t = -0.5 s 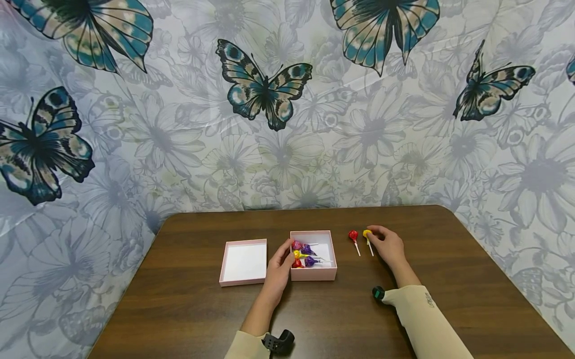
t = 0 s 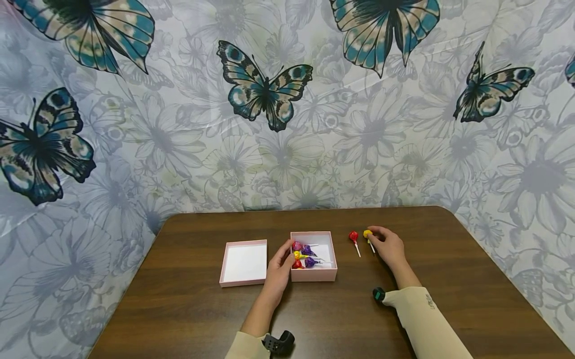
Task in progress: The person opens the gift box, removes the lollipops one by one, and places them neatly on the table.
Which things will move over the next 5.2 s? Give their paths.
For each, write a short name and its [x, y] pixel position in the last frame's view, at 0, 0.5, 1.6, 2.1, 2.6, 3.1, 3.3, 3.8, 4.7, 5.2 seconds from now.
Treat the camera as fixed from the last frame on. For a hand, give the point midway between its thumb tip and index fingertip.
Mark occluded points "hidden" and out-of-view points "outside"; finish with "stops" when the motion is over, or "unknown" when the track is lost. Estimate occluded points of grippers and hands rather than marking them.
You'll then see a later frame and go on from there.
right hand: [370, 233] [371, 231] [351, 213] [338, 217] [324, 231] [317, 240] [314, 245] [310, 254] [308, 264] [308, 268]

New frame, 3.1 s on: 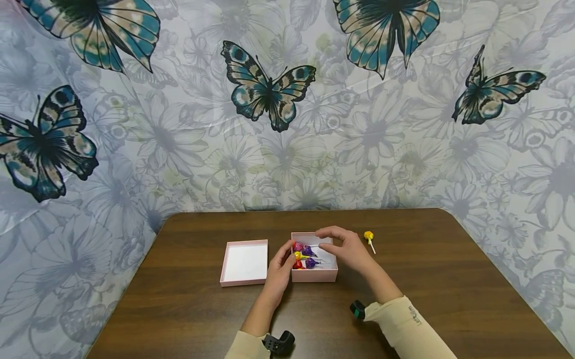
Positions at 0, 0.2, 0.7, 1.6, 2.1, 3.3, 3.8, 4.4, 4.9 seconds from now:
purple lollipop: [311, 263] [311, 263] [311, 263] [311, 263] [309, 265] [306, 258] [307, 251] [314, 241] [323, 233]
right hand: [318, 241] [315, 246] [310, 255] [309, 264] [308, 268] [305, 259] [308, 250] [316, 241] [325, 233]

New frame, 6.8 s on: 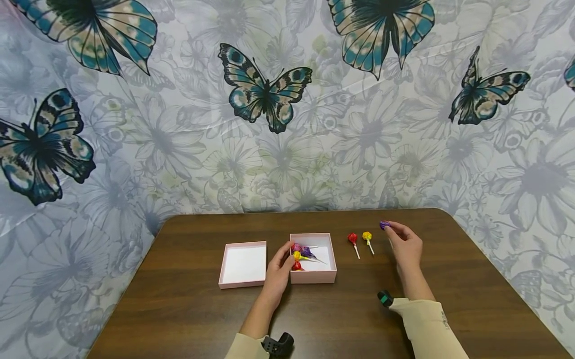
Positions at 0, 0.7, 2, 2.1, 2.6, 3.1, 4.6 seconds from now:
right hand: [389, 225] [390, 229] [387, 237] stops

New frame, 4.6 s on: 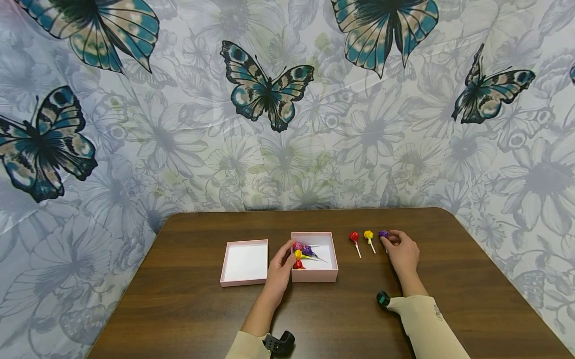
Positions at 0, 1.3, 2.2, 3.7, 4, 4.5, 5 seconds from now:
right hand: [388, 236] [369, 222] [333, 228] [300, 259] [300, 264] [297, 266] [295, 267]

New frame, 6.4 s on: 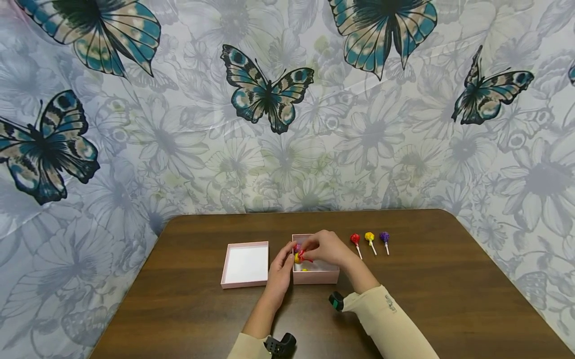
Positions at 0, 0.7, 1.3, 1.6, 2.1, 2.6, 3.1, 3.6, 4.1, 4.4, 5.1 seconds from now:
red lollipop: [302, 255] [311, 239] [326, 230] [336, 230] [354, 224] [372, 222] [391, 224] [399, 228] [402, 232] stops
right hand: [301, 256] [311, 240] [327, 231] [337, 230] [357, 224] [376, 221] [395, 223] [403, 226] [406, 230] [406, 231] [403, 234]

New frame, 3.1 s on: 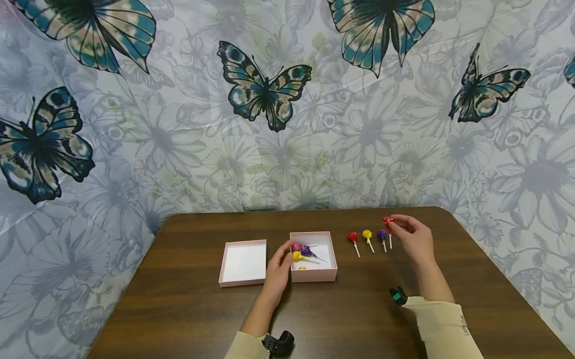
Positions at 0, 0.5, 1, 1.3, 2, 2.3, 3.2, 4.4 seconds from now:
red lollipop: [388, 221] [396, 226] [399, 230] [399, 230] [397, 233] stops
right hand: [392, 221] [401, 224] [403, 228] [403, 229] [401, 232] [400, 232] [401, 232] [392, 212]

